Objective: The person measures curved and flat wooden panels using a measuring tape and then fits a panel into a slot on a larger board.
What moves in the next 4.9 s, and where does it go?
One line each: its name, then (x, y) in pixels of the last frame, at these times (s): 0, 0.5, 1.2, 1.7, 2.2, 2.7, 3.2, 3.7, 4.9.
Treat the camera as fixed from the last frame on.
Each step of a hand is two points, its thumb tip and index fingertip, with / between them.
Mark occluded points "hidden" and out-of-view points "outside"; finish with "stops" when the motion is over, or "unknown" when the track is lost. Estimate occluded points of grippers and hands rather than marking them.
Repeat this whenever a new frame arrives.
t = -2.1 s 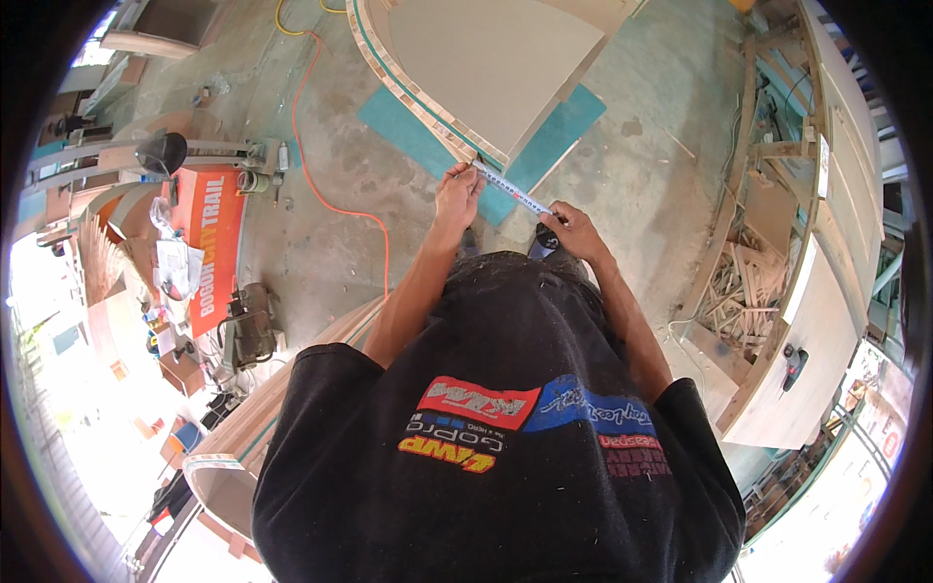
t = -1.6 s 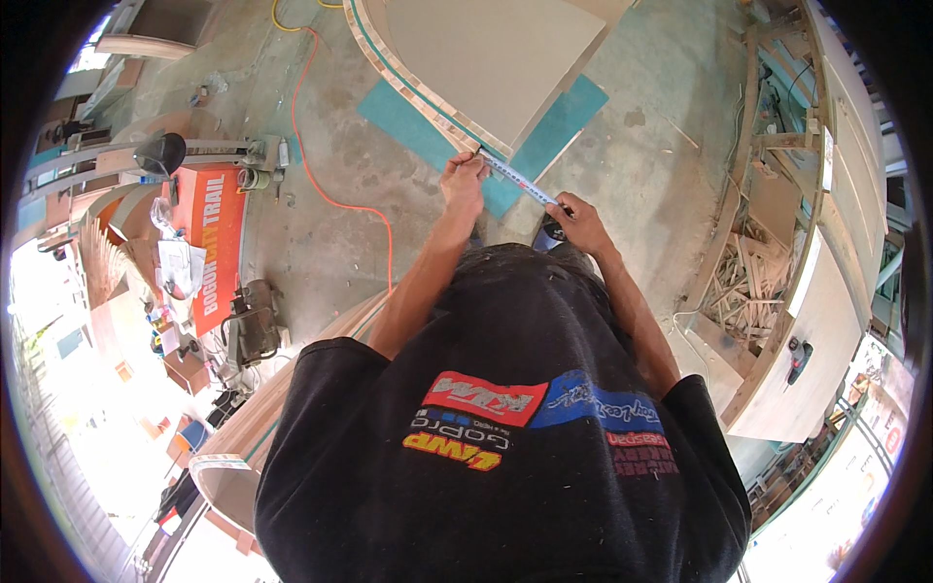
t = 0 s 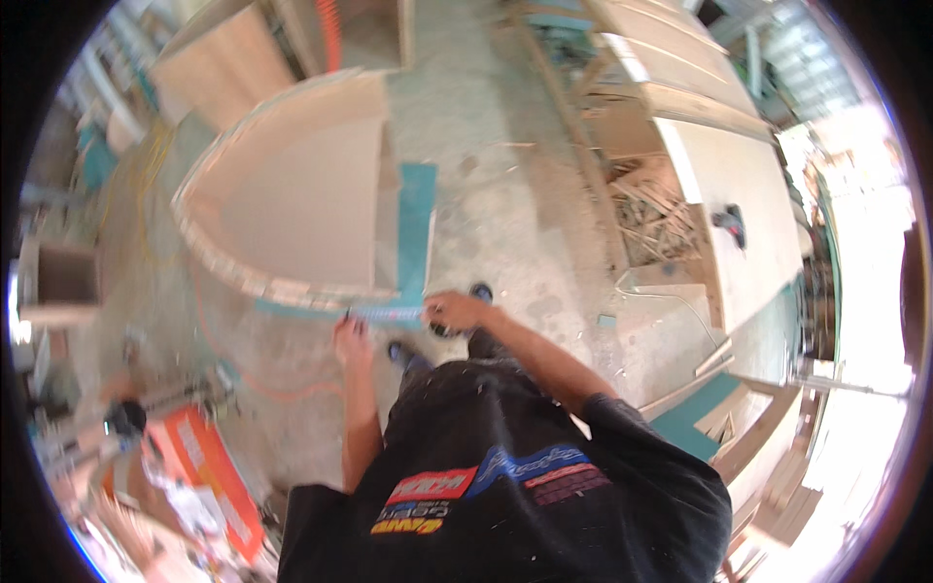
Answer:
black tape measure: (439, 321) (504, 311) (608, 153) (616, 80) (638, 38) stops
cordless drill: (730, 223) (730, 223) (730, 223) (730, 223) (730, 223) (730, 223) (731, 220) (727, 113) (719, 95)
left hand: (358, 321)/(359, 319) (415, 272)/(412, 271) (597, 145)/(592, 162) (620, 81)/(612, 94) (636, 47)/(634, 40) (645, 57)/(645, 47) (673, 109)/(674, 102) (678, 113)/(685, 115) (674, 122)/(684, 124)
right hand: (429, 317)/(432, 315) (488, 304)/(487, 317) (608, 147)/(593, 147) (616, 86)/(607, 92) (671, 131)/(667, 139) (702, 243)/(714, 263) (713, 239)/(727, 259) (710, 129)/(709, 135) (704, 117)/(706, 121)

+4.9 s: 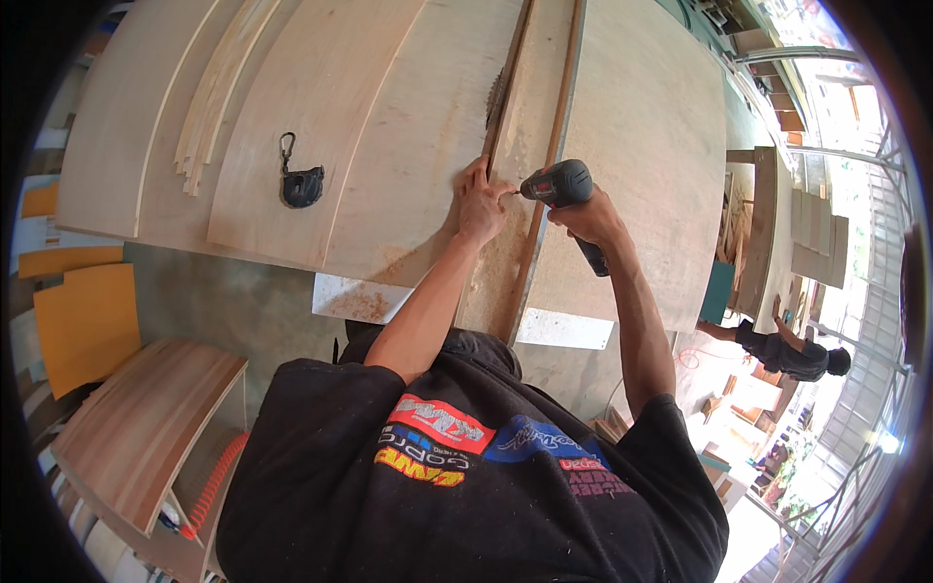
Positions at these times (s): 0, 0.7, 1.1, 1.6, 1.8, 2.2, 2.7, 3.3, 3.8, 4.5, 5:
black tape measure: (302, 187) (302, 187) (302, 187) (302, 187) (302, 187) (302, 187) (302, 187) (302, 187) (302, 187) (302, 187) (297, 163)
cordless drill: (569, 197) (613, 86) (594, 25) (588, 23) (583, 20) (587, 20) (586, 17) (629, 217) (645, 367) (624, 251) (619, 254)
long wooden saw fence with raised edges: (534, 102) (534, 102) (534, 102) (534, 102) (534, 102) (534, 102) (534, 102) (524, 104) (566, 128) (560, 121) (574, 129)
left hand: (499, 205)/(513, 190) (494, 202)/(509, 188) (491, 210)/(505, 194) (489, 213)/(507, 195) (489, 214)/(507, 196) (492, 216)/(507, 196) (490, 217)/(504, 195) (481, 205)/(496, 194) (535, 218)/(542, 208) (331, 204)/(320, 179) (303, 156)/(290, 141)
right hand: (554, 214)/(555, 198) (590, 89)/(596, 98) (575, 25)/(584, 36) (568, 27)/(577, 34) (563, 26)/(573, 32) (567, 23)/(575, 30) (566, 21)/(576, 29) (615, 210)/(618, 211) (642, 358)/(646, 356) (614, 264)/(644, 253) (536, 291)/(548, 278)

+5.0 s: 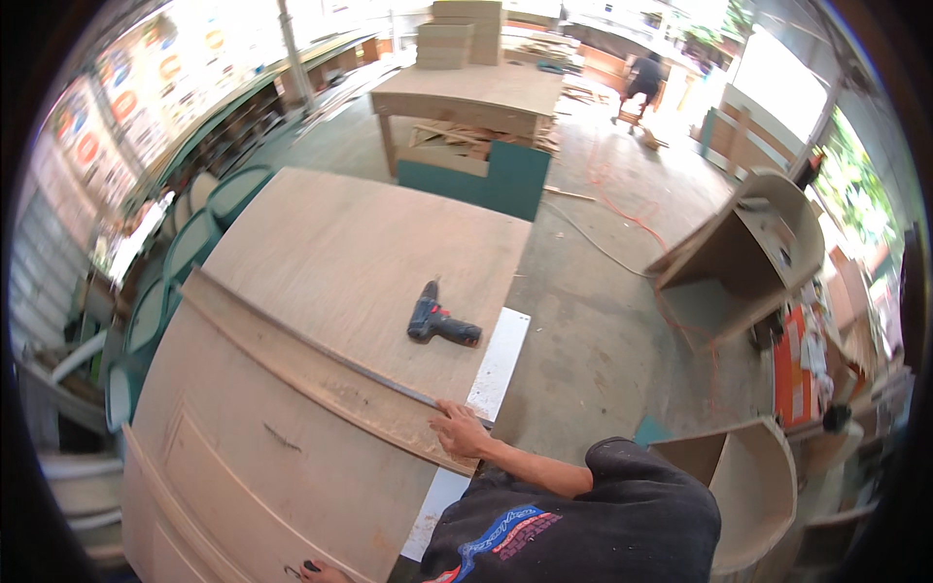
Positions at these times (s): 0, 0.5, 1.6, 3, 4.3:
black tape measure: (311, 568) (426, 481) (324, 527) (320, 549) (259, 534)
long wooden saw fence with raised edges: (309, 373) (318, 374) (328, 374) (303, 393) (297, 389)
left hand: (313, 559)/(300, 563) (407, 458)/(417, 469) (323, 516)/(322, 522) (330, 541)/(327, 545) (269, 520)/(267, 522)
right hand: (444, 429)/(435, 415) (424, 468)/(429, 464) (438, 406)/(447, 391) (436, 426)/(443, 408) (428, 418)/(434, 413)

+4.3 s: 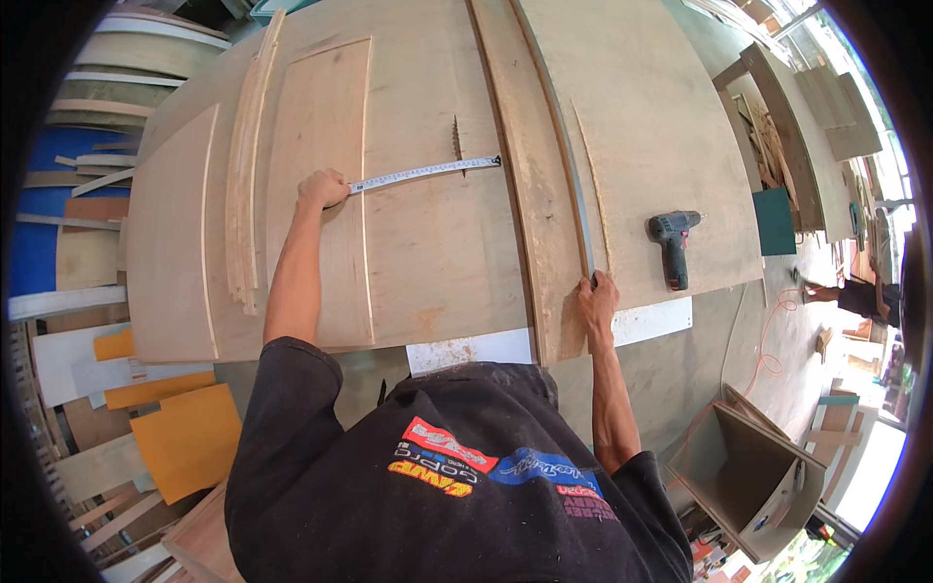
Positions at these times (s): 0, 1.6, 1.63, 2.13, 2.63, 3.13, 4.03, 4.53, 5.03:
black tape measure: (329, 194) (432, 337) (432, 338) (424, 333) (439, 196) (415, 186) (407, 187) (405, 181) (405, 179)
left hand: (348, 190)/(342, 188) (444, 318)/(441, 325) (443, 317)/(440, 325) (437, 310)/(431, 315) (464, 189)/(456, 190) (432, 175)/(418, 179) (429, 175)/(414, 182) stops
right hand: (586, 279)/(592, 281) (532, 293)/(540, 303) (532, 293)/(540, 303) (534, 291)/(545, 302) (506, 187)/(507, 175) (508, 171)/(505, 150) (566, 205)/(574, 194) stops

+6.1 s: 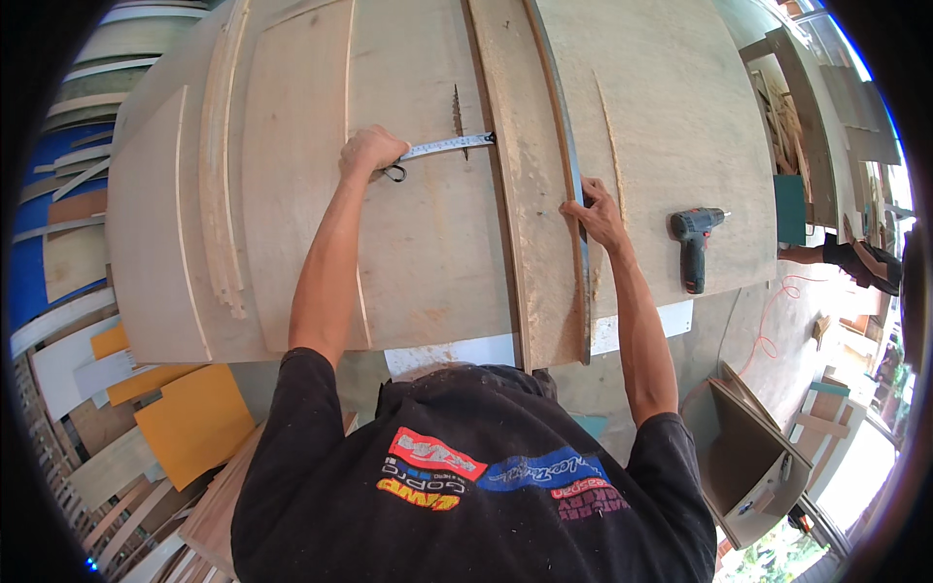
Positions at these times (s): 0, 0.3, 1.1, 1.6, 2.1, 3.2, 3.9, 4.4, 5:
black tape measure: (382, 157) (382, 158) (382, 159) (382, 158) (382, 157) (384, 157) (386, 192) (564, 293) (655, 260)
left hand: (405, 149)/(393, 152) (403, 151)/(392, 152) (402, 148)/(390, 152) (403, 146)/(391, 155) (406, 147)/(390, 155) (406, 148)/(390, 153) (405, 168)/(394, 182) (546, 274)/(554, 270) (517, 207)/(503, 207)
right hand: (565, 207)/(568, 179) (565, 209)/(569, 178) (564, 207)/(568, 173) (566, 208)/(570, 172) (564, 208)/(569, 173) (571, 207)/(578, 176) (569, 228)/(587, 201) (579, 253)/(560, 256) (674, 234)/(664, 237)

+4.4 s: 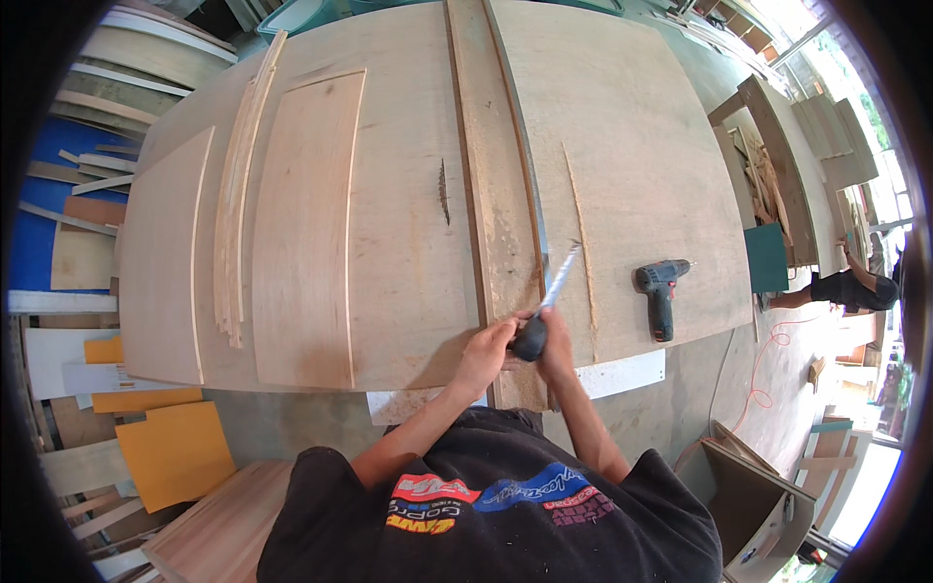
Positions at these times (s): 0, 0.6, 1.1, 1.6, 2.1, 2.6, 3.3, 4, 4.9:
black tape measure: (529, 338) (623, 314) stops
cordless drill: (659, 290) (659, 290) (661, 288) (657, 281) (633, 256) (568, 255) (557, 253) (550, 251) (531, 73)
left hand: (513, 322)/(523, 321) (494, 270)/(482, 269) (488, 271)/(476, 272) (485, 273)/(473, 272) (492, 269)/(480, 268) (497, 264)/(484, 261) (499, 262)/(485, 261) (498, 263)/(486, 262) (493, 240)/(478, 248)
right hand: (546, 307)/(529, 310) (642, 289)/(634, 294) (638, 298)/(651, 289) (651, 298)/(671, 276) (619, 274)/(621, 268) (566, 272)/(564, 264) (560, 273)/(557, 257) (551, 269)/(541, 249) (528, 90)/(533, 89)

